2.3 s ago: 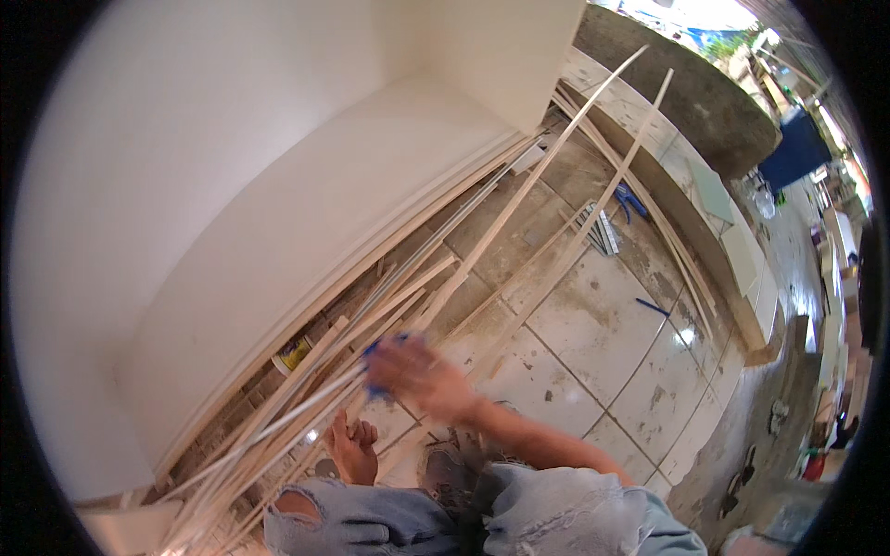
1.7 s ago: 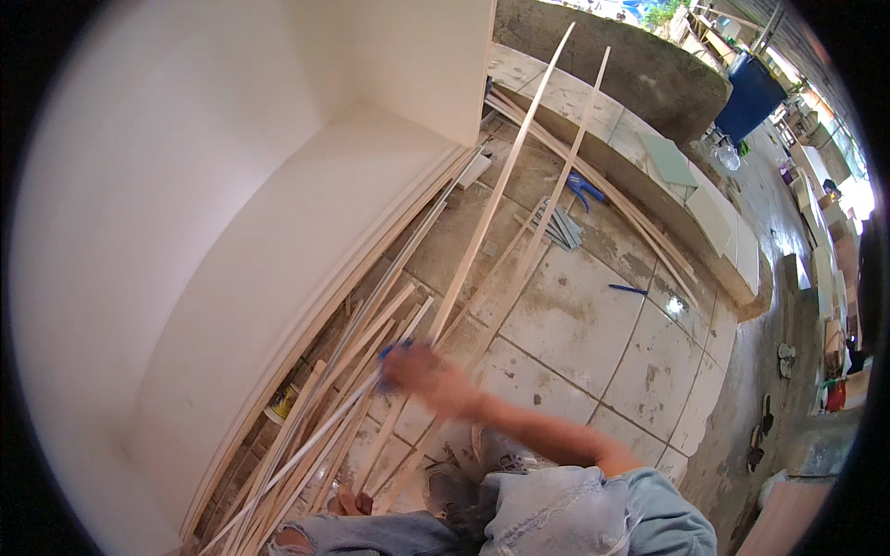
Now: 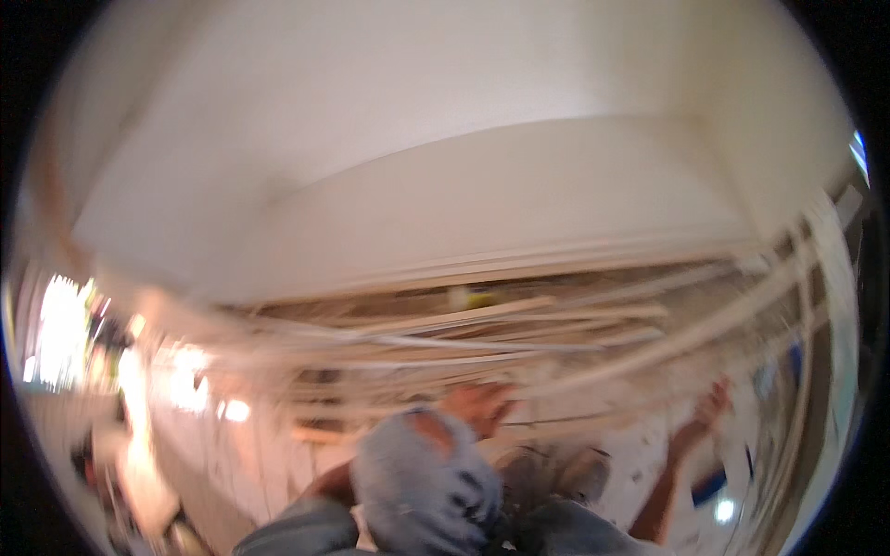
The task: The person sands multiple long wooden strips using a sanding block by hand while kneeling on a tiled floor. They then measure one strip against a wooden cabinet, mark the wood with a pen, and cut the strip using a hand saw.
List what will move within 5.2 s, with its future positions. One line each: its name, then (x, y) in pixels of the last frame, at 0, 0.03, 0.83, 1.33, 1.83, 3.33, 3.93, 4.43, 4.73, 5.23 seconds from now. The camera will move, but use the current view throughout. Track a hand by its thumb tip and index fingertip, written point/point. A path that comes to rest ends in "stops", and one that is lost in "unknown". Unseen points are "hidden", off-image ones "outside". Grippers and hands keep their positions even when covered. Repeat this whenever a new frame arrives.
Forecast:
long thin wooden strip: (549, 388) (552, 390) (489, 282) (495, 279) (486, 288) (653, 272) (626, 272) (572, 289) stops
left hand: (508, 404)/(507, 386) (519, 401)/(519, 380) (384, 302)/(386, 288) (379, 300)/(379, 286) (374, 307)/(375, 289) (405, 277)/(402, 267) (621, 214)/(612, 213) (409, 297)/(398, 312) (414, 296)/(396, 307) (406, 304)/(399, 313)
right hand: (713, 402)/(719, 380) (726, 394)/(732, 370) (766, 270)/(756, 260) (742, 256)/(733, 250) (731, 255)/(724, 251) (693, 259)/(689, 270) (683, 256)/(677, 264) (693, 259)/(689, 269) stops

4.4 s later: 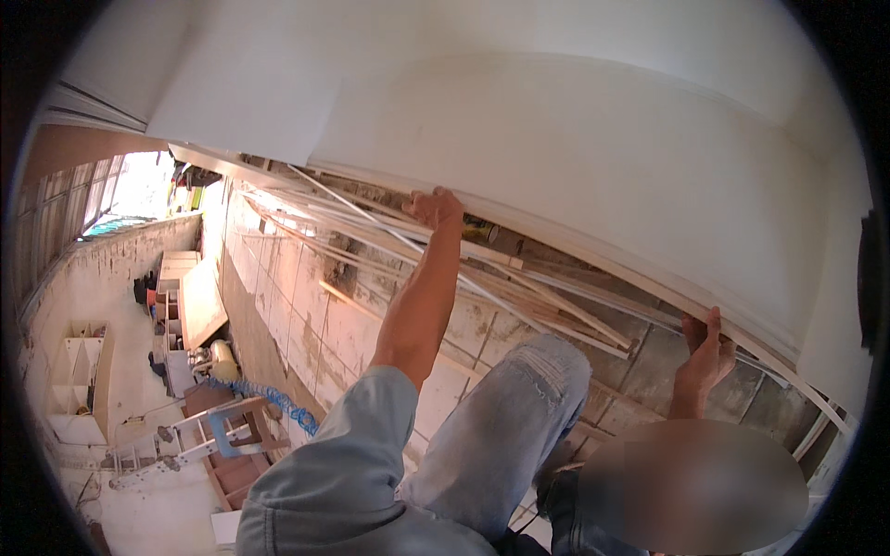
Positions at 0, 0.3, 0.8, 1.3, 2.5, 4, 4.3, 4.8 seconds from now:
long thin wooden strip: (577, 252) (584, 250) (586, 253) (609, 271) (665, 269) (717, 305) stops
blue pen: (626, 538) (626, 538) (626, 538) (626, 538) (626, 538) (628, 534) (728, 547) (814, 404)
left hand: (437, 190)/(424, 200) (439, 191)/(422, 196) (435, 195)/(429, 199) (440, 205)/(432, 204) (448, 148)/(434, 145) (751, 344)/(768, 337) stops
right hand: (716, 310)/(709, 315) (722, 310)/(717, 314) (717, 309)/(713, 311) (706, 302)/(694, 303) (775, 341)/(762, 344) (616, 547)/(629, 540) (719, 531)/(723, 531) (804, 394)/(806, 389)

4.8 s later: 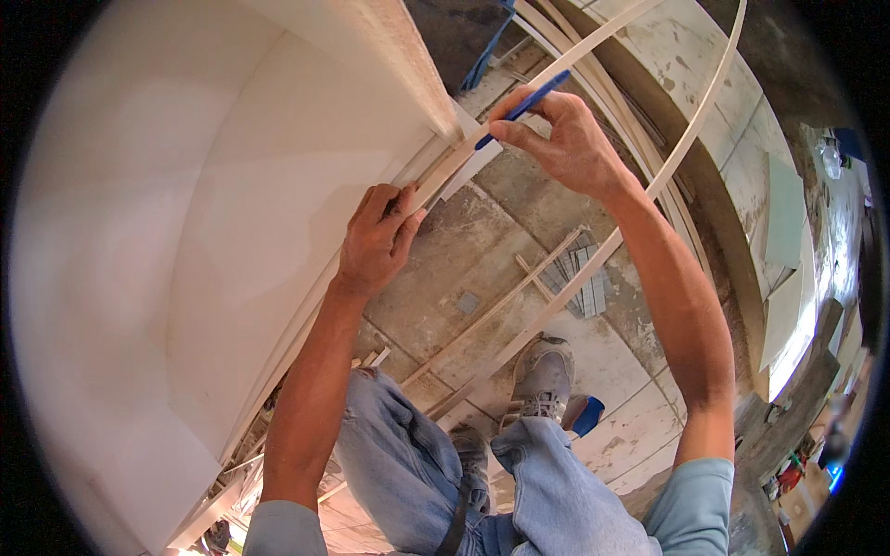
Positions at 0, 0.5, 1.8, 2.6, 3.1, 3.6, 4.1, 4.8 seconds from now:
long thin wooden strip: (341, 267) (335, 272) (329, 274) stops
blue pen: (523, 108) (559, 117) (507, 126) (508, 126) (509, 126) (508, 124) (508, 127) (520, 121)
right hand: (490, 136)/(495, 123) (572, 128)/(537, 85) (472, 148)/(465, 136) (473, 148)/(467, 137) (474, 148)/(468, 137) (471, 147)/(465, 135) (473, 148)/(466, 137) (485, 140)/(481, 135)

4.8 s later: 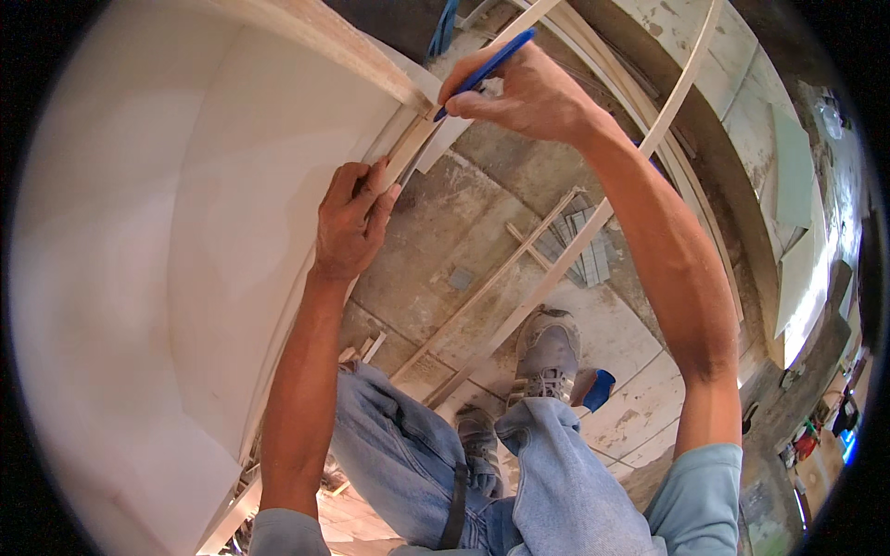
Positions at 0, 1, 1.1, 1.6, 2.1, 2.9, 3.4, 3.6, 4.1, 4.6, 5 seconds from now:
long thin wooden strip: (314, 261) (341, 276) (352, 289) stops
long thin wooden strip: (477, 357) (475, 362) (465, 359) (432, 396) (289, 353) (272, 360) (278, 355) (281, 358) (309, 319) (326, 279) (329, 273)
blue pen: (484, 74) (636, 209) (651, 196) (766, 95) outside (429, 126) (410, 149) (396, 177) (387, 188) (371, 197) (364, 192)
left hand: (395, 189)/(390, 161) (403, 241)/(394, 211) (421, 304)/(420, 274) (425, 425)/(423, 409) (290, 366)/(274, 338) (266, 397)/(254, 385) (266, 405)/(253, 388) (271, 409)/(258, 394) (275, 407)/(266, 394) (291, 282)/(288, 263) (436, 132)/(428, 133)
right hand: (455, 102)/(451, 98) (587, 210)/(574, 206) (598, 191)/(586, 187) (720, 52)/(708, 43) outside (379, 157)/(390, 159) (368, 179)/(378, 179) (358, 202)/(372, 207) (356, 224)/(370, 222) (355, 224)/(376, 231) (350, 240)/(374, 223)

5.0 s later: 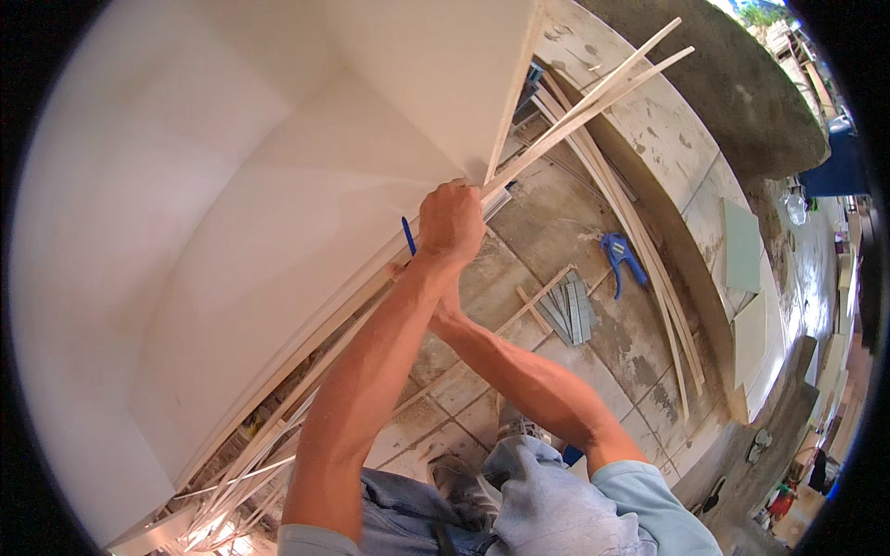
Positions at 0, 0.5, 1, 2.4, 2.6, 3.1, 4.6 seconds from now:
long thin wooden strip: (362, 299) (359, 294) (362, 288) (359, 291) (361, 292) (360, 292) (785, 524)
blue pen: (409, 239) (434, 299) (552, 165) (516, 178) (518, 177) (517, 179) hidden
left hand: (477, 205)/(469, 205) (465, 211)/(460, 214) (468, 215)/(462, 216) (466, 216)/(461, 216) (467, 214)/(461, 216) (466, 215)/(463, 214) (833, 379)/(847, 345)
right hand: (388, 274)/(408, 267) (420, 297)/(426, 305) (523, 175)/(515, 184) (495, 192)/(492, 181) (496, 193)/(492, 183) (496, 192)/(493, 182) outside

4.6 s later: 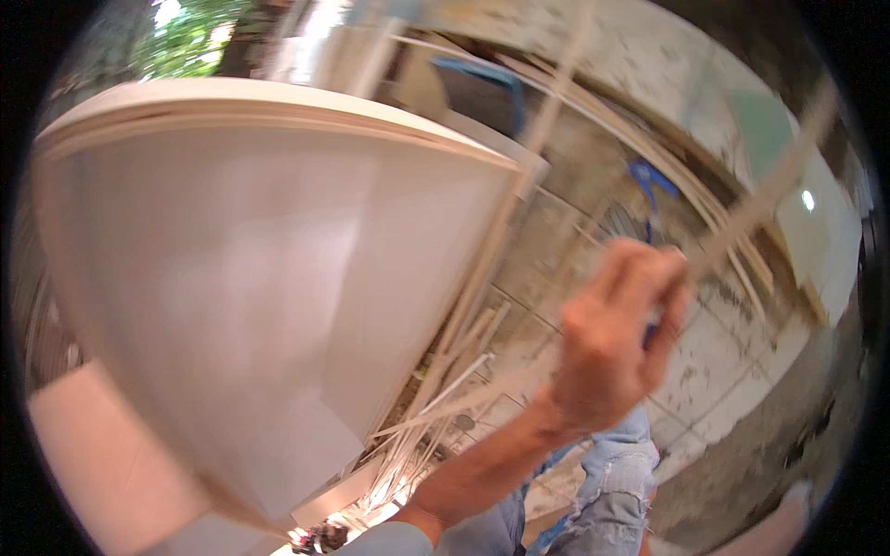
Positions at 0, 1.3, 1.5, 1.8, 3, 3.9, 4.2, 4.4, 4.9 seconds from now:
long thin wooden strip: (549, 364) hidden hidden hidden (161, 214) (162, 204) (173, 245) (177, 243) (175, 283)
hand saw with wooden handle: hidden (117, 290) (120, 270) (63, 278) hidden hidden hidden hidden hidden
right hand: (639, 466)/(638, 466) (203, 354)/(149, 302) (204, 319)/(143, 284) (112, 354)/(68, 313) unknown

